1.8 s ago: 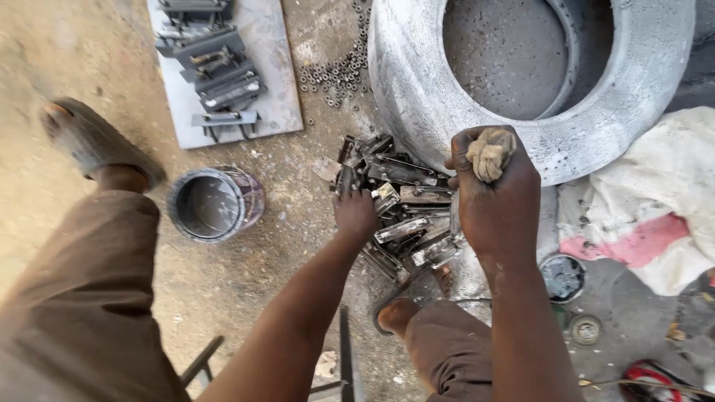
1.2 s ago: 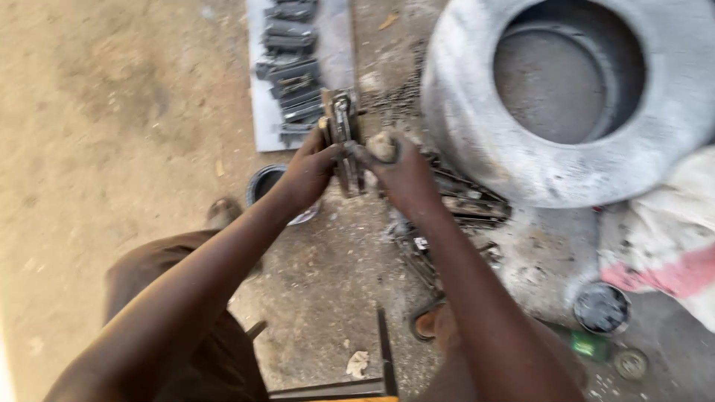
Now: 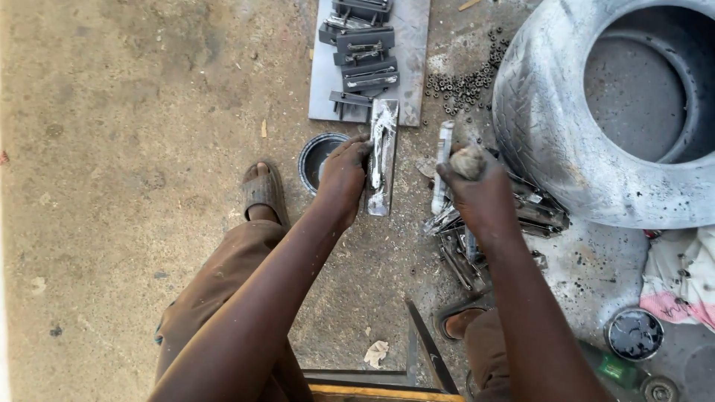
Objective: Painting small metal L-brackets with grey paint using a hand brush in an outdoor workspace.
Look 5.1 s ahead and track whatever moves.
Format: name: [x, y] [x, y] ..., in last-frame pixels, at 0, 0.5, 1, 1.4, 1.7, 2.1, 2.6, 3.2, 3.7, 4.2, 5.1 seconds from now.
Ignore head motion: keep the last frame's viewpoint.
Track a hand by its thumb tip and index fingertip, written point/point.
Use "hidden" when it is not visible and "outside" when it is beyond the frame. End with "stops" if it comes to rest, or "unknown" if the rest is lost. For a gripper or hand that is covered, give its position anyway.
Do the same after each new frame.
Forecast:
paint brush with rag-wrapped handle: [467, 179] [426, 183] [456, 198] [451, 203] [460, 199] [468, 186] [394, 175] [361, 180] [340, 184] [372, 180] [428, 87]
metal L-bracket with holes: [382, 157] [413, 163] [370, 151] [404, 157] [433, 158] [432, 127] [299, 57] [229, 35] [238, 33] [240, 27] [349, 89]
U-shaped double bolt: [378, 156] [414, 153] [427, 176] [437, 151] [448, 181] [457, 148] [421, 149] stops
U-shaped double bolt: [368, 168] [400, 167] [383, 162] [399, 157] [424, 167] [382, 170] stops
left hand: [362, 140]/[365, 132] [402, 167]/[406, 159] [361, 145]/[361, 137] [396, 151]/[398, 144] [423, 154]/[426, 157] [401, 153]/[406, 159] [294, 86]/[299, 96] [224, 57]/[241, 58] [233, 50]/[253, 67] [229, 45]/[251, 61] [327, 73]/[344, 89]
right hand: [437, 172]/[451, 162] [392, 193]/[413, 187] [429, 169]/[437, 172] [424, 164]/[434, 155] [450, 146]/[455, 151] [487, 126]/[462, 133] [390, 165]/[395, 166] [329, 160]/[333, 151] [334, 190]/[333, 190] [373, 179]/[377, 178] [435, 79]/[431, 85]

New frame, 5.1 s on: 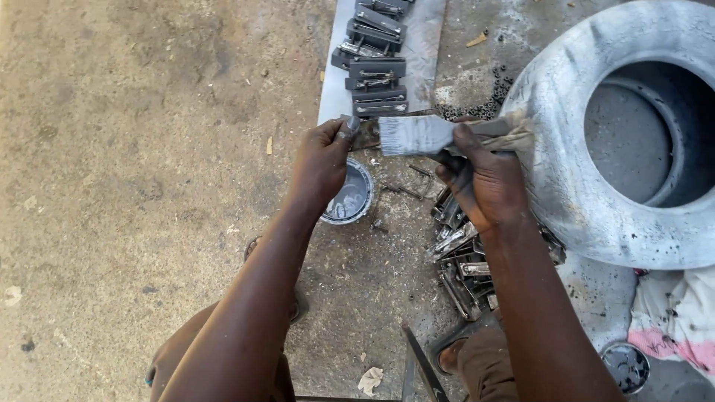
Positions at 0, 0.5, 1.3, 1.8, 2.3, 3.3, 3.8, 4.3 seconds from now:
paint brush with rag-wrapped handle: [452, 135] [514, 115] [497, 119] [403, 152] [453, 140] [548, 111] [474, 128] [442, 150]
metal L-bracket with holes: [374, 131] [392, 128] [394, 127] [381, 108] [390, 108] [413, 125] [395, 107] [396, 99]
left hand: [356, 116]/[369, 130] [347, 114]/[358, 131] [353, 115]/[367, 130] [341, 114]/[356, 129] [350, 128]/[352, 135] [362, 153]/[359, 154] [355, 139]/[353, 145] [353, 140]/[350, 148]
right hand: [461, 129]/[455, 133] [504, 108]/[525, 107] [496, 110]/[507, 111] [385, 152]/[398, 144] [458, 121]/[453, 104] [543, 103]/[561, 107] [453, 115]/[461, 125] [436, 149]/[442, 141]

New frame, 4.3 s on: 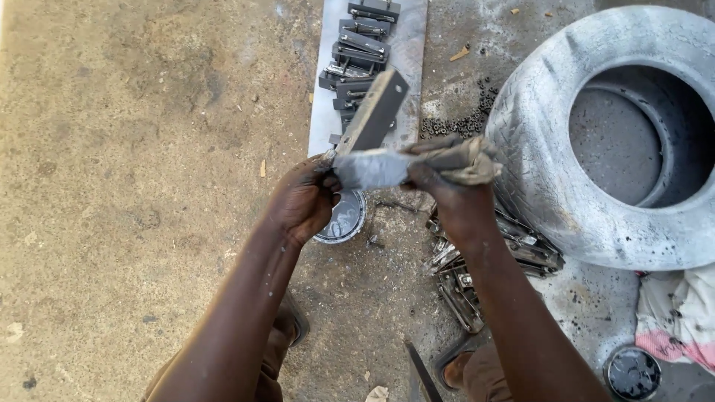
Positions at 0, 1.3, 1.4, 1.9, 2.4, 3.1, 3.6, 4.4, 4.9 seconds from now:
paint brush with rag-wrapped handle: [413, 166] [499, 135] [465, 148] [504, 134] [551, 123] [392, 204] [377, 208] [348, 199] [342, 200]
metal L-bracket with holes: [372, 117] [390, 164] [380, 177] [393, 161] [397, 150] [374, 187] [378, 172] [283, 88] [280, 85]
left hand: [333, 159]/[331, 167] [360, 172]/[366, 179] [361, 173]/[366, 180] [356, 168]/[367, 179] [355, 162]/[353, 184] [369, 203]/[367, 210] [368, 184]/[367, 204] [257, 117]/[276, 123] [258, 116]/[275, 120]
right hand: [407, 165]/[414, 157] [486, 124]/[495, 120] [453, 143]/[461, 136] [495, 126]/[512, 115] [537, 114]/[544, 111] [397, 204]/[392, 205] [374, 195]/[383, 196] [346, 199]/[354, 204] [339, 199]/[343, 204]

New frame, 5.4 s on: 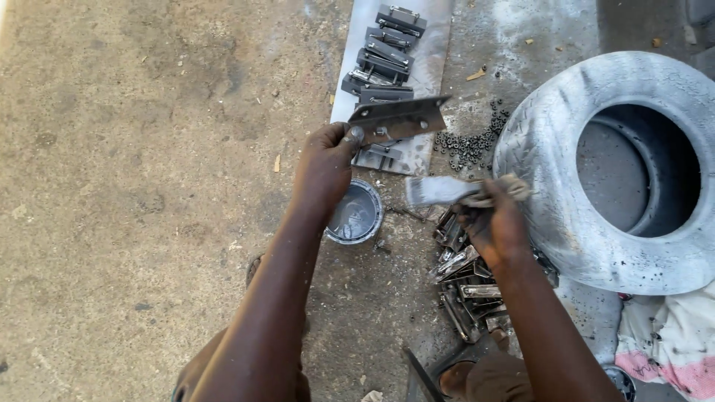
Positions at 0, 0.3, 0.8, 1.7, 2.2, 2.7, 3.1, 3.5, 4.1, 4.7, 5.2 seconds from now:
paint brush with rag-wrapped handle: [467, 192] [476, 167] [487, 164] [533, 155] [495, 158] [447, 180] [450, 172] [462, 159] [444, 159] [503, 149] [532, 138]
metal L-bracket with holes: [399, 119] [403, 153] [414, 154] [420, 148] [396, 150] [399, 164] [404, 163] [403, 158] [401, 162] [406, 142] [407, 145]
left hand: [358, 132]/[369, 134] [397, 160]/[402, 162] [384, 157]/[392, 165] [385, 154]/[391, 163] [359, 156]/[369, 169] [381, 174]/[386, 184] [385, 170]/[388, 177] [379, 173]/[386, 179] [378, 171]/[385, 180] [371, 161]/[375, 169] [368, 165]/[369, 171]
right hand: [491, 179]/[480, 188] [502, 154]/[486, 157] [505, 148]/[495, 152] [550, 141]/[537, 146] [491, 162]/[496, 146] [441, 183]/[438, 172] [440, 175]/[437, 165] [461, 161]/[461, 157] [437, 162]/[441, 158] [495, 146]/[505, 138] [535, 137]/[531, 137]

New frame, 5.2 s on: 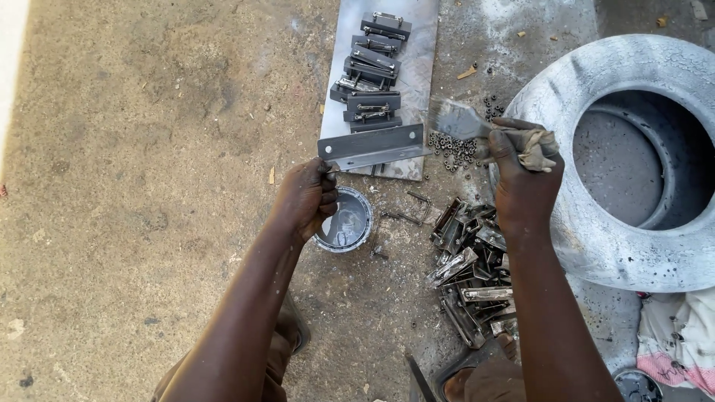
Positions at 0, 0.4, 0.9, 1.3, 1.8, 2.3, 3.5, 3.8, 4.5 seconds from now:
paint brush with rag-wrapped handle: [492, 132] [480, 138] [468, 162] [490, 150] [465, 139] [418, 145] [493, 143] [464, 149] [402, 156]
metal L-bracket with holes: [372, 147] [373, 150] [371, 157] [366, 151] [371, 151] [376, 162] [381, 146] [377, 147] [367, 165]
left hand: [334, 170]/[335, 176] [337, 171]/[333, 176] [331, 167]/[335, 173] [326, 166]/[327, 172] [338, 168]/[333, 174] [347, 172]/[355, 177] [337, 158]/[350, 165] [341, 157]/[355, 162] [351, 173]/[354, 176]
right hand: [493, 131]/[491, 131] [479, 143]/[477, 142] [468, 171]/[466, 163] [485, 154]/[488, 150] [456, 138]/[465, 132] [421, 146]/[425, 136] [507, 132]/[509, 133] [471, 137]/[475, 139] [398, 160]/[397, 156]

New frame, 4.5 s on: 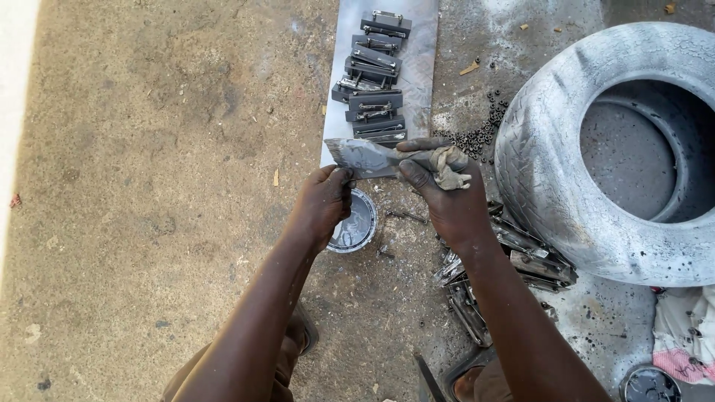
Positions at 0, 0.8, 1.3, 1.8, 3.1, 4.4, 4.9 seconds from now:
paint brush with rag-wrapped handle: [402, 159] [439, 145] [447, 149] [460, 137] [488, 130] [386, 205] [404, 199]
metal L-bracket with holes: [369, 168] [356, 169] [372, 185] [367, 176] [364, 143] [382, 173] [387, 207]
left hand: [353, 176]/[356, 179] [346, 182]/[340, 190] [363, 197]/[356, 203] [348, 179]/[346, 190] [325, 161]/[326, 168] [365, 190]/[376, 199] [374, 183]/[372, 178]
right hand: [399, 163]/[398, 158] [442, 139]/[448, 139] [448, 136]/[458, 145] [466, 128]/[474, 128] [484, 130]/[491, 124] [372, 202]/[378, 188] [398, 210]/[398, 203]

